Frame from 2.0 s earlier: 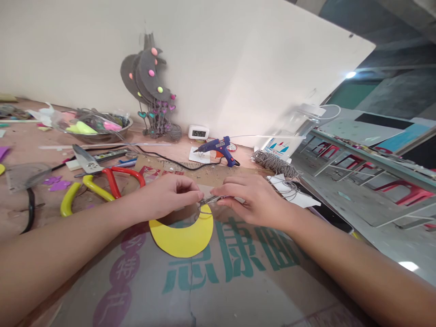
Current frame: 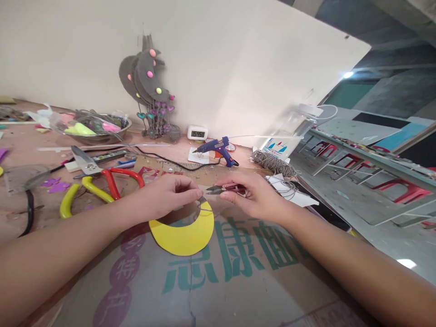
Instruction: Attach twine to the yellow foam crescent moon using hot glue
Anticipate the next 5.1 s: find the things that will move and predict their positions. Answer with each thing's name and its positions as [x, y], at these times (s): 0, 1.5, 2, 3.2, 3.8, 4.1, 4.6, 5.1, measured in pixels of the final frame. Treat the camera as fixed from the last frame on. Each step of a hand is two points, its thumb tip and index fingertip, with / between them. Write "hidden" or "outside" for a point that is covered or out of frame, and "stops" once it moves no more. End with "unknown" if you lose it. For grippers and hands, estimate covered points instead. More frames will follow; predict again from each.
yellow foam crescent moon: [187, 240] [188, 233] stops
left hand: [202, 191]/[195, 203] [204, 189]/[199, 196] [203, 188]/[198, 194] [202, 188]/[198, 196] stops
right hand: [223, 195]/[217, 188] [208, 197]/[211, 204] stops

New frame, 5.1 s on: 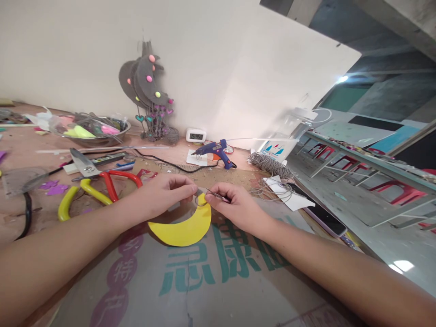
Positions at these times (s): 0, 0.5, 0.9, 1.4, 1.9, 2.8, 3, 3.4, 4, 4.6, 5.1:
yellow foam crescent moon: [186, 233] [183, 234] [183, 237] stops
small pink thread snips: [219, 195] [224, 180] [214, 191] [214, 194] [213, 195] [217, 192] [213, 194] [211, 196] [211, 197] [215, 194] [210, 198]
strand of grey twine: [200, 203] [200, 207] [200, 209] stops
right hand: [206, 197]/[208, 204] [223, 185]/[214, 179] [219, 197]/[209, 186] [217, 198]/[208, 190] [217, 200]/[208, 191] [219, 197]/[209, 188] [216, 199]/[207, 191] [215, 201]/[206, 193] [216, 202]/[207, 193] [217, 198]/[209, 189] [215, 202]/[206, 193]

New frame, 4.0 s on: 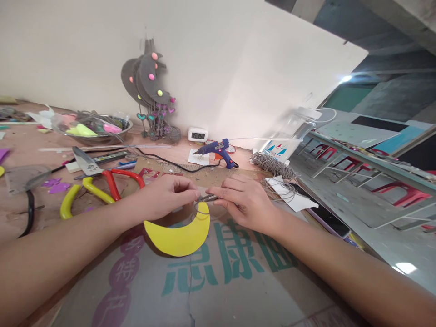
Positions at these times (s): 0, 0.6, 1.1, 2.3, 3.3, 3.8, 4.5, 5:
yellow foam crescent moon: [184, 241] [186, 238] [186, 240] [188, 237] [190, 240] [191, 238] [195, 226] [194, 224]
small pink thread snips: [214, 197] [218, 194] [213, 198] [222, 187] [217, 183] [218, 182] [225, 171] [225, 171]
strand of grey twine: [201, 213] [203, 210] [202, 212] [204, 213] [206, 210] [206, 212] [208, 198] [204, 212]
left hand: [199, 193]/[193, 204] [201, 190]/[193, 201] [200, 192]/[192, 203] [199, 192]/[191, 203] [201, 191]/[194, 204] [201, 190]/[195, 202] [199, 182]/[193, 194] [198, 182]/[194, 193]
right hand: [219, 202]/[209, 193] [220, 199]/[212, 189] [218, 202]/[209, 193] [221, 192]/[214, 182] [220, 187]/[214, 176] [220, 187]/[214, 178] [214, 191]/[214, 199] [227, 175]/[227, 178]

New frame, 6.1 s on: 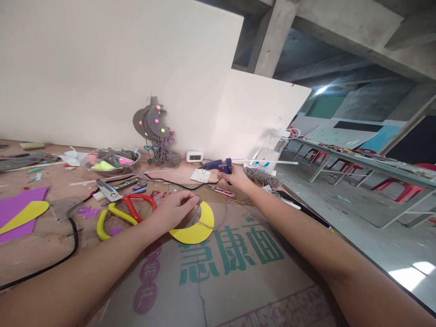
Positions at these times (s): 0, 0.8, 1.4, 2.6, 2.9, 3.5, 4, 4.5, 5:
blue hot glue gun: [221, 166] [234, 201] [231, 205] stops
right hand: [219, 175]/[220, 174] [229, 209]/[228, 210] [225, 213]/[228, 209] [224, 213]/[230, 210] [224, 213]/[230, 209] [224, 211]/[229, 209] [225, 210]/[229, 210] [226, 210]/[228, 210] [226, 209]/[226, 208]

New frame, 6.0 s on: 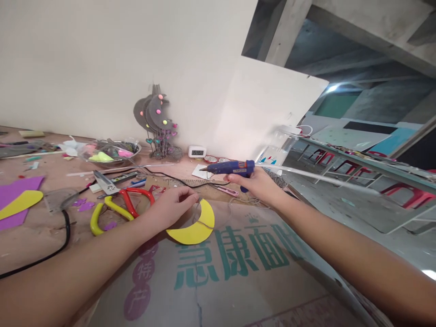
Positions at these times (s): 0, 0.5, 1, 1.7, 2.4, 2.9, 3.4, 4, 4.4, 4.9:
yellow foam crescent moon: [197, 233] [197, 233] [197, 228] [196, 229] [196, 230] [194, 229] [196, 233] [197, 237] [197, 242] [199, 247]
blue hot glue gun: [233, 169] [219, 165] stops
strand of grey twine: [205, 223] [205, 225] [204, 218] [204, 195] [203, 223] [204, 221] [204, 214] [210, 201] stops
left hand: [199, 196]/[197, 204] [199, 196]/[196, 205] [197, 192]/[191, 204] [196, 194]/[194, 203] [198, 196]/[196, 203] [196, 193]/[194, 202] [199, 198]/[196, 206] [200, 201]/[197, 209] [202, 203]/[197, 214] [203, 206]/[199, 216]
right hand: [230, 175]/[228, 175] [219, 170]/[222, 170] [217, 208]/[223, 203] [227, 189]/[222, 185] [226, 187]/[221, 185] [210, 231]/[214, 216] [213, 214]/[209, 217] [221, 192]/[221, 197] stops

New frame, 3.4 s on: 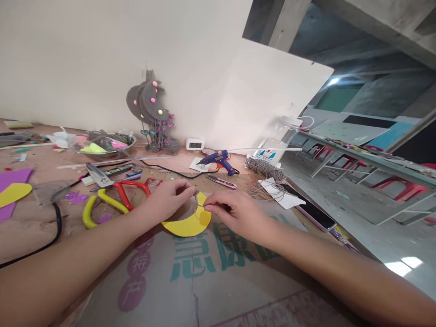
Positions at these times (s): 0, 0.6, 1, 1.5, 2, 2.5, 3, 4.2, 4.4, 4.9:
yellow foam crescent moon: [193, 224] [194, 228] [194, 234] [196, 239] [195, 232] [196, 233] [195, 239] [200, 224] [205, 221] [216, 225]
strand of grey twine: [201, 206] [207, 193] [207, 195] [209, 196] [215, 194] [205, 197] [205, 200] [208, 189] [200, 190] [200, 196]
left hand: [196, 189]/[193, 198] [196, 193]/[194, 201] [199, 195]/[194, 206] [200, 198]/[196, 208] [198, 193]/[193, 204] [199, 194]/[191, 205] [200, 199]/[195, 209] [198, 189]/[194, 198] [197, 187]/[194, 198] [202, 196]/[199, 199]
right hand: [210, 205]/[206, 209] [218, 184]/[219, 189] [217, 186]/[217, 191] [217, 187]/[217, 191] [237, 168]/[233, 166] [210, 200]/[203, 189] [209, 200]/[209, 202] [218, 188]/[218, 194] [211, 196]/[216, 205] [213, 194]/[222, 206]

